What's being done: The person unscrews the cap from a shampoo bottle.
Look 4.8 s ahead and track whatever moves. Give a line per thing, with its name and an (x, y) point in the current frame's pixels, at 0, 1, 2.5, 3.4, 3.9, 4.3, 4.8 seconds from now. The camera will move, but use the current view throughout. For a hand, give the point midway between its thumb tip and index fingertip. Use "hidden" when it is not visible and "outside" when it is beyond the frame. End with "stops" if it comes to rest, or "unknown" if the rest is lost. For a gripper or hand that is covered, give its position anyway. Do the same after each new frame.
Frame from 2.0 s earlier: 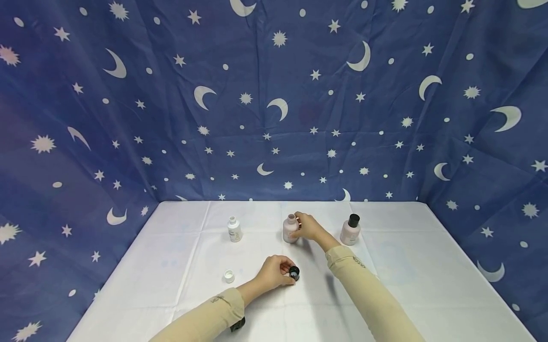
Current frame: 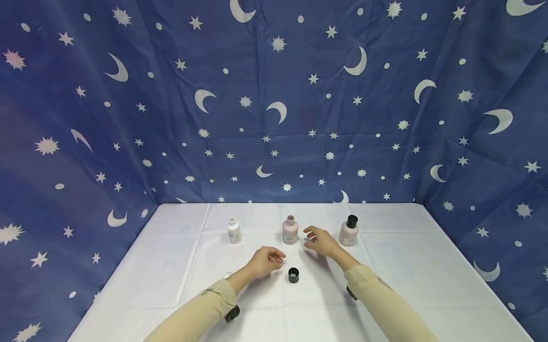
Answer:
black screw cap: (352, 221) (352, 221) (352, 221) (352, 221) (352, 221) (352, 219) (349, 210)
left hand: (282, 262) (297, 247) (328, 217) (346, 218) (352, 219) (349, 220) (346, 210)
right hand: (304, 238) (321, 249) (359, 246) (352, 233) (349, 231) (350, 229) (349, 222)

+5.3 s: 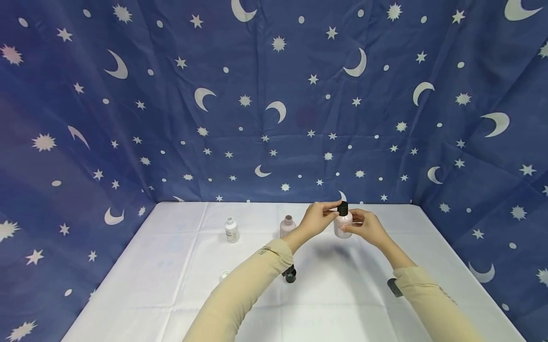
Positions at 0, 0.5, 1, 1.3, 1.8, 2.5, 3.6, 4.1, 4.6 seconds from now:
pale pink shampoo bottle: (342, 225) (334, 228) (321, 234) (317, 241) (304, 266) (295, 254) (296, 255) (292, 266) (295, 257)
black screw cap: (342, 208) (332, 211) (317, 215) (310, 222) (300, 243) (292, 233) (292, 233) (289, 243) (293, 237)
left hand: (340, 207) (328, 210) (314, 215) (307, 224) (302, 237) (293, 232) (295, 231) (296, 244) (299, 240)
right hand: (342, 220) (333, 224) (319, 228) (313, 235) (301, 259) (294, 245) (293, 246) (287, 259) (292, 247)

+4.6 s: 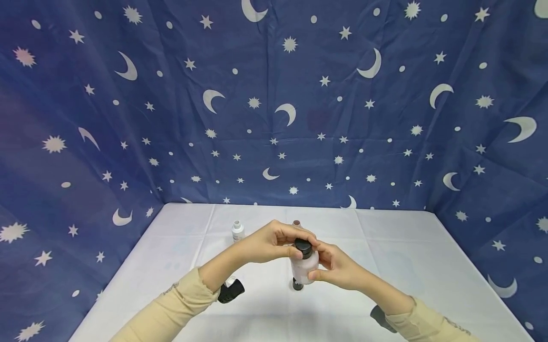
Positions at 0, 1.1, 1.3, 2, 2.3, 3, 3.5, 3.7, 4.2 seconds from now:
pale pink shampoo bottle: (304, 267) (303, 242) (303, 244) (304, 258) (306, 259) (305, 255) (303, 254) (301, 258) (301, 264)
black screw cap: (303, 248) (301, 221) (300, 223) (299, 239) (303, 241) (302, 233) (299, 233) (296, 236) (297, 243)
left hand: (309, 250) (308, 220) (308, 222) (300, 233) (302, 237) (299, 238) (300, 228) (298, 228) (298, 237)
right hand: (301, 256) (298, 235) (298, 237) (297, 251) (300, 252) (298, 247) (296, 247) (294, 250) (294, 255)

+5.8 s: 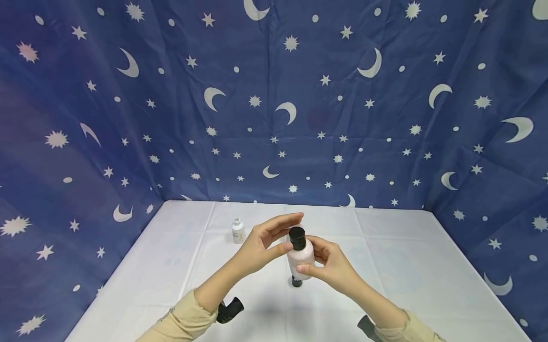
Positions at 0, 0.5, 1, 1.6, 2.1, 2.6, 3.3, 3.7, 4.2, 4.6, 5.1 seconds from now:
left hand: (297, 230) (299, 236) (296, 241) (296, 241) (298, 223) (297, 231) (300, 232) (303, 229) (296, 229) (298, 231) (300, 232)

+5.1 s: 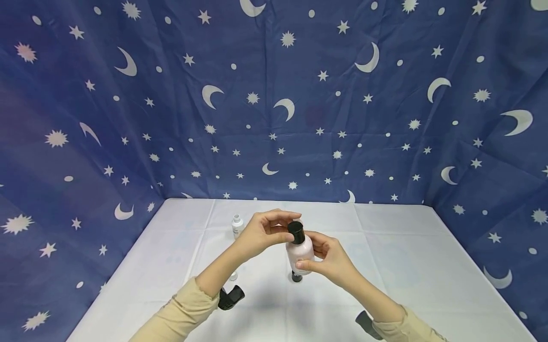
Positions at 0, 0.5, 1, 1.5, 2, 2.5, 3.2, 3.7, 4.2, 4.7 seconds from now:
left hand: (298, 228) (299, 228) (292, 218) (295, 222) (295, 227) (298, 228) (299, 223) (295, 227) (299, 225) (299, 223)

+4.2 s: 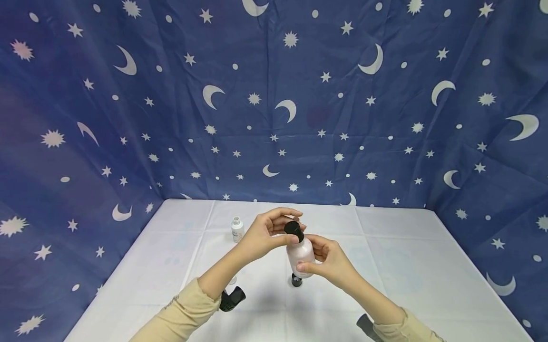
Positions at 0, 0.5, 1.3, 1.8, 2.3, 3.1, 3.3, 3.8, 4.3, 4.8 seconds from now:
pale pink shampoo bottle: (301, 257) (302, 257) (305, 257) (308, 256) (311, 255) (323, 255) (327, 254) (334, 248) (342, 240) (347, 235)
black screw cap: (294, 232) (294, 229) (291, 232) (288, 234) (285, 230) (288, 237) (291, 240) (298, 249) (306, 254) (322, 254)
left hand: (301, 229) (300, 227) (292, 232) (291, 230) (287, 232) (289, 237) (294, 241) (301, 250) (310, 256) (325, 256)
right hand: (295, 252) (296, 252) (298, 252) (301, 251) (305, 250) (318, 251) (322, 249) (332, 245) (340, 236) (343, 231)

